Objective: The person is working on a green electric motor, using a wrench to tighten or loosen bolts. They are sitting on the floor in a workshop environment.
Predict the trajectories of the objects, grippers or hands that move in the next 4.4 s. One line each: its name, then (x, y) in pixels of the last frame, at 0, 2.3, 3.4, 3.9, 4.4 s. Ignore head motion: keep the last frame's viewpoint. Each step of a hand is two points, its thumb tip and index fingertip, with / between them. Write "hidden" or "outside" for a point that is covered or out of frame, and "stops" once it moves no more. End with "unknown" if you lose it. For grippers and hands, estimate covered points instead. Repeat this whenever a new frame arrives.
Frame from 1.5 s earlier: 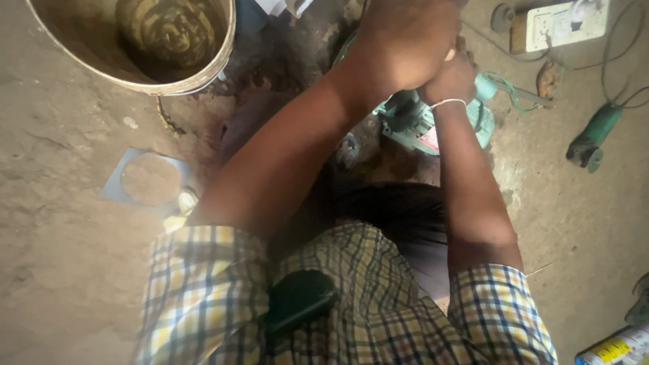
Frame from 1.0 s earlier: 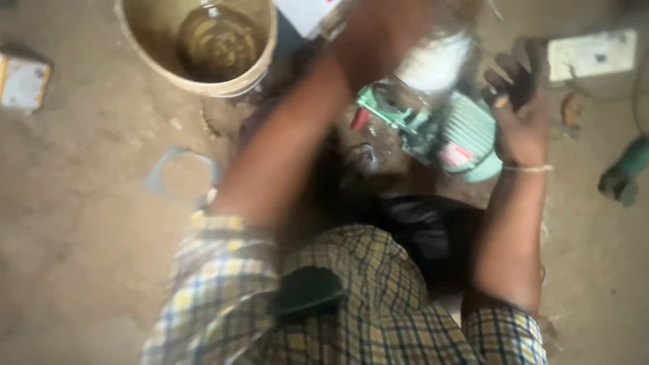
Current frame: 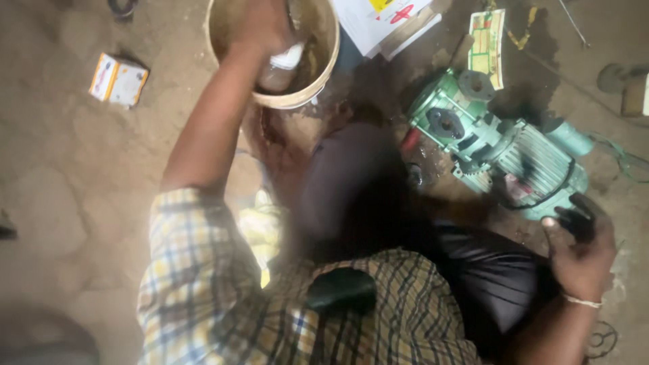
clear plastic bottle with white label: (283, 63) (471, 142) (473, 140) (446, 125) (273, 45)
right hand: (544, 218)/(576, 202) (455, 163)/(490, 118) (458, 161)/(491, 121) (483, 157)/(554, 107) outside

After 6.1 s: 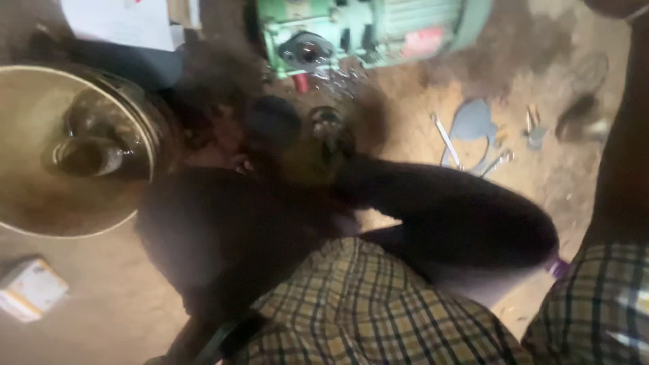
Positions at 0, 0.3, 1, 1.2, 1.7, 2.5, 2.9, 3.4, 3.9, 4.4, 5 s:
silver ring wrench: (445, 140) (445, 140) (445, 140) (445, 139) (403, 124) (270, 76) (157, 55) (192, 61) (235, 69) (245, 48) (119, 99)
cream plastic bucket: (69, 150) (69, 150) (69, 150) (69, 150) (43, 191) (47, 206) stops
left hand: (263, 219)/(264, 212) (279, 166)/(280, 158) (175, 144)/(181, 142) (139, 149)/(147, 148) (24, 250)/(43, 236) (281, 18)/(266, 18) (165, 42)/(163, 23) (238, 79)/(220, 64) (247, 47)/(229, 15) (261, 20)/outside (103, 59)/(81, 36)

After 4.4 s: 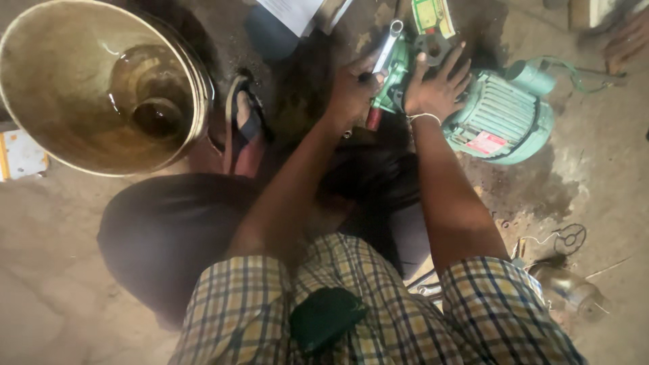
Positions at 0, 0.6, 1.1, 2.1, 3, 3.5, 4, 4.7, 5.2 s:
silver ring wrench: (373, 75) (264, 47) (239, 35) (249, 46) (258, 48) (264, 53) (277, 62) stops
left hand: (397, 63)/(397, 35) (291, 12)/outside (257, 65)/(250, 28) (274, 67)/(264, 26) (282, 69)/(274, 37) (280, 76)/(276, 35) (297, 75)/(297, 37) (298, 78)/(298, 37) (301, 82)/(299, 41)

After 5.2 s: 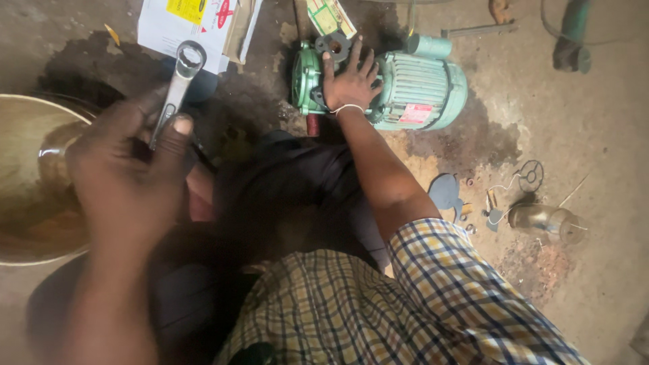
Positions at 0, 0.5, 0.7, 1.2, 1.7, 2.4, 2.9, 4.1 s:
silver ring wrench: (169, 112) (184, 105) (182, 111) (181, 116) (183, 117) (181, 113) (185, 114) (197, 115)
left hand: (185, 121)/(169, 88) (196, 112)/(181, 102) (194, 117)/(178, 92) (195, 122)/(182, 90) (201, 119)/(187, 87) (195, 121)/(181, 82) (199, 120)/(186, 84) (211, 117)/(195, 90)

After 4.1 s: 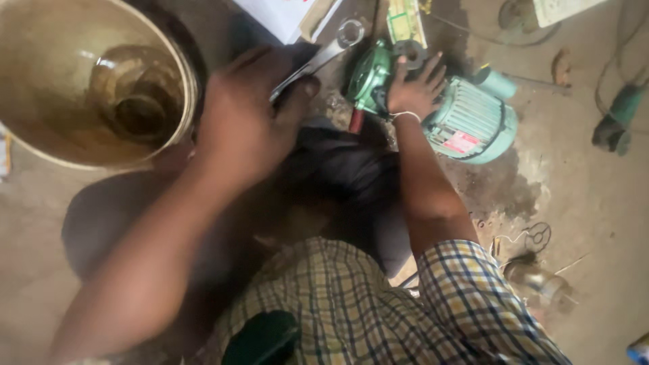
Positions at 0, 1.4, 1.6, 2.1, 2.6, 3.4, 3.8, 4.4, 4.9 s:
left hand: (308, 83)/(305, 52) (301, 91)/(302, 59) (302, 89)/(303, 55) (298, 93)/(301, 59) (301, 96)/(304, 62) (306, 92)/(309, 60) stops

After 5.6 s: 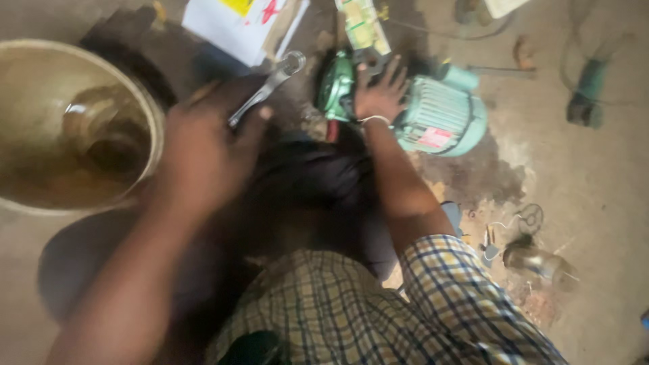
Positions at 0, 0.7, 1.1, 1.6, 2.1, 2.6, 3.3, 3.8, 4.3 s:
silver ring wrench: (250, 103) (271, 97) (274, 100) (261, 110) stops
left hand: (262, 111)/(260, 85) (281, 110)/(278, 77) (279, 114)/(277, 77) (271, 121)/(270, 96) stops
right hand: (361, 66)/(400, 55) (364, 66)/(397, 43) (366, 64)/(404, 42) (358, 68)/(396, 45) stops

